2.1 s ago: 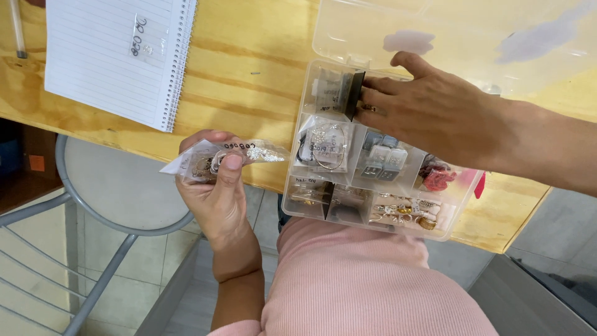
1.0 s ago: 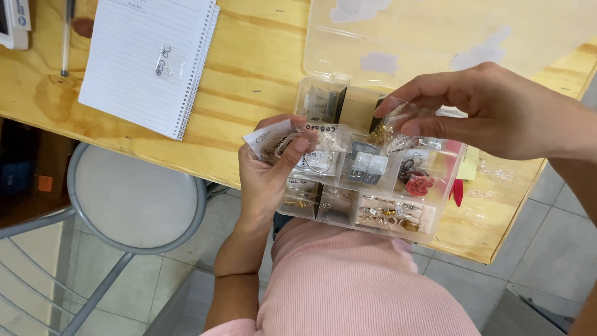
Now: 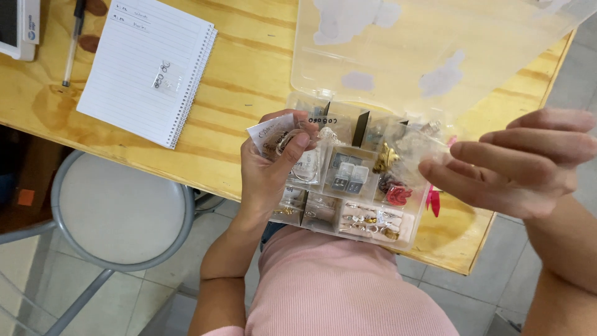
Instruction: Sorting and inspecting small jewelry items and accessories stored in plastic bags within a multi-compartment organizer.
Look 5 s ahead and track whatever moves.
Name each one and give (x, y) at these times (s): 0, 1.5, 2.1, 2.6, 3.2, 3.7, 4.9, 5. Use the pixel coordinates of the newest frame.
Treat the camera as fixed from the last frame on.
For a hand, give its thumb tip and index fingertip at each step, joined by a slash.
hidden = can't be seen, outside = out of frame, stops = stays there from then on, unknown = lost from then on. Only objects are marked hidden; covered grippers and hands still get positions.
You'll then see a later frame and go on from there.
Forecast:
bag of gold beads with white card: (267, 136) (320, 150) (284, 143) (289, 145) stops
bag with coiled silver chain marked 40cm: (287, 142) (334, 162) (301, 155) (306, 158) (310, 162) (307, 159) stops
small bag of silver jewelry marked COB060: (324, 129) (357, 147) (338, 141) (335, 145) stops
small bag of gold jewelry: (389, 156) (378, 167) (342, 159) (344, 164) (347, 168) (342, 166) stops
small clear bag of silver jewelry: (417, 151) (395, 132) (446, 115) (441, 129) (446, 145) (439, 161) (458, 155) (464, 144)
left hand: (305, 136)/(303, 119) (363, 163)/(352, 134) (331, 152)/(316, 130) (330, 155)/(317, 134) (334, 160)/(320, 138) (328, 157)/(314, 136) (325, 160)/(311, 137) (324, 159)/(310, 138)
right hand: (428, 164)/(425, 174) (397, 131)/(391, 152) (472, 100)/(486, 94) (455, 114)/(478, 110) (469, 124)/(479, 120) (463, 156)/(467, 152) (475, 159)/(474, 145) (480, 141)/(485, 132)

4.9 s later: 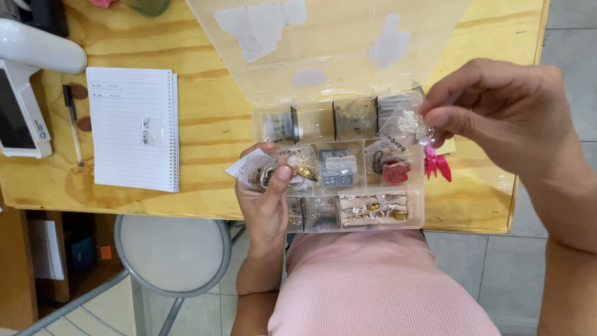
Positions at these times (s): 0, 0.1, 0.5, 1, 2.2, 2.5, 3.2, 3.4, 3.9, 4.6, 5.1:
bag of gold beads with white card: (248, 169) (248, 167) (247, 168) (251, 166) (248, 171) (270, 184) (344, 223) (265, 247) (182, 172) (215, 147) (194, 145)
bag with coiled silver chain marked 40cm: (267, 176) (267, 175) (265, 175) (269, 173) (267, 178) (289, 191) (241, 184) (228, 182) (197, 177) (227, 155) (209, 149)
small bag of silver jewelry marked COB060: (293, 156) (293, 154) hidden hidden hidden hidden hidden hidden hidden (254, 137) (237, 131)
small bag of gold jewelry: (304, 171) (304, 169) (301, 169) (305, 169) (302, 173) (326, 188) (403, 241) (312, 262) (214, 169) (245, 157) (297, 116)
small clear bag of silver jewelry: (412, 124) (412, 112) (425, 87) (435, 105) (439, 108) (486, 125) (500, 143) (430, 121) (335, 130) (306, 164) (370, 103)
left hand: (286, 168)/(268, 150) (285, 168)/(267, 151) (285, 167)/(266, 149) (286, 167)/(270, 150) (287, 169)/(268, 149) (312, 185)/(293, 164) (387, 226)/(371, 206) (299, 245)/(281, 229) (213, 167)/(204, 154) (249, 147)/(237, 127) (231, 140)/(215, 122)
right hand: (430, 124)/(428, 107) (426, 104)/(430, 91) (422, 65)/(425, 65) (432, 76)/(445, 75) (432, 74)/(456, 76) (492, 90)/(514, 91) (517, 122)/(529, 119) (461, 100)/(471, 100) (347, 112)/(348, 107) (312, 140)/(306, 144) (321, 107)/(329, 103)

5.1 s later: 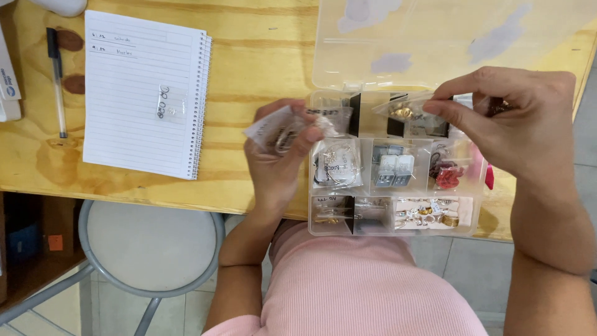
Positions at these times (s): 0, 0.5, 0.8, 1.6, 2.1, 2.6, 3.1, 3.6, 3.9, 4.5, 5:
bag of gold beads with white card: (269, 131) (253, 128) (279, 127) (380, 94) (404, 96) (388, 78) (372, 51) (375, 66) (382, 78) (395, 89) (385, 113)
bag with coiled silver chain marked 40cm: (286, 138) (269, 132) (292, 134) (388, 118) (429, 131) (426, 115) (418, 90) (423, 102) (427, 113) (492, 178) (549, 210)
small bag of silver jewelry marked COB060: (326, 120) (303, 116) (332, 119) (446, 120) (513, 152) (490, 104) (502, 127) (514, 153) (478, 151) (543, 197) (595, 224)
small bag of gold jewelry: (403, 110) (374, 119) (373, 120) hidden hidden hidden (373, 121) stops
small clear bag of silver jewelry: (497, 105) hidden hidden (530, 134) (532, 132) (532, 140) (532, 147) (533, 155) (499, 117) hidden hidden
left hand: (317, 130)/(298, 106) (296, 121)/(279, 102) (312, 123)/(309, 104) (421, 119)/(435, 87) (414, 114)/(448, 100) (418, 94)/(432, 86) (403, 64)/(416, 39) (411, 85)/(425, 63) (420, 93)/(433, 77) (397, 97)/(413, 85) (346, 96)/(357, 115)
right hand: (423, 103)/(437, 99) (381, 109)/(385, 104) (387, 112)/(388, 104) (454, 136)/(471, 105) (486, 129)/(498, 115) (436, 103)/(451, 96) (390, 157)/(382, 161) (559, 123)/(525, 118) (448, 114)/(453, 108) (537, 158)/(512, 163) outside/(579, 198)

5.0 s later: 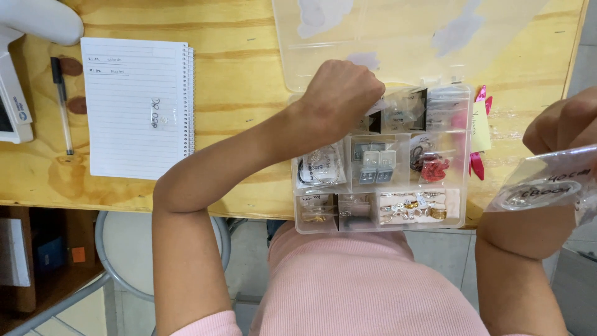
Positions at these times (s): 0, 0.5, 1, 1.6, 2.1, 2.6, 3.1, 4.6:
bag of gold beads with white card: (377, 105) (383, 81) (410, 65) (363, 113) (369, 111) (379, 107) (379, 107) hidden
bag with coiled silver chain marked 40cm: (541, 189) (521, 164) (526, 176) (516, 173) (480, 131) (436, 64) (420, 32) (369, 102)
small bag of silver jewelry marked COB060: (588, 201) outside (590, 204) (568, 197) (546, 164) (507, 87) (453, 82) (417, 90)
small clear bag of silver jewelry: hidden hidden hidden hidden hidden (507, 119) (475, 113) (448, 135)
left hand: (336, 92)/(348, 110) (396, 83)/(386, 83) (397, 61)/(417, 4) (352, 86)/(366, 87) (418, 99)/(404, 95) (421, 63)/(428, 50) (407, 41)/(432, 13) (414, 80)/(403, 77)
right hand: (589, 179)/(571, 175) (592, 146)/(552, 147) (595, 164)/(557, 156) (567, 152)/(558, 155) (540, 123)/(518, 113) (531, 79)/(486, 45) (468, 76)/(477, 55) (425, 91)/(428, 83)

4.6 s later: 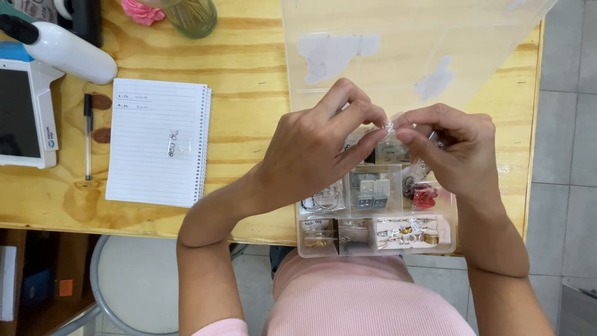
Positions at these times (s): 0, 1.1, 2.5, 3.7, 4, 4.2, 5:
bag with coiled silver chain marked 40cm: (351, 143) (346, 127) hidden hidden hidden hidden hidden
small clear bag of silver jewelry: (419, 170) (432, 173) (426, 123) (358, 145) (350, 148) (351, 146) (341, 148)
left hand: (384, 127)/(376, 125) (384, 116)/(377, 123) (336, 139)/(343, 152) (352, 121)/(333, 107) (310, 132)/(313, 144) (317, 138)/(314, 149) (323, 114)/(326, 115)
right hand: (398, 134)/(400, 128) (403, 143)/(403, 129) (408, 133)/(450, 63) (373, 135)/(379, 135) (361, 149)/(368, 142) (359, 151)/(358, 134) (350, 141)/(362, 138)

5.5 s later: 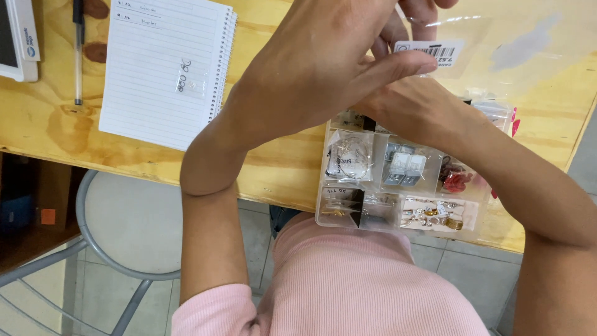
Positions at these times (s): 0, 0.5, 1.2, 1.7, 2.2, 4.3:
clear jewelry bag with barcode label: (432, 54) outside (407, 47) (397, 30) (391, 40) outside
clear jewelry bag marked 45cm: hidden (445, 79) (448, 48) (414, 10) (403, 28) (407, 4)
left hand: (434, 57)/(410, 48) outside/(417, 3) (445, 48)/(420, 48) (399, 3)/outside (386, 26)/(402, 22) outside
right hand: (366, 94)/(349, 97) (465, 78)/(478, 47) (532, 7)/outside (373, 107)/(333, 107) (374, 95)/(353, 99) (431, 93)/(411, 82)

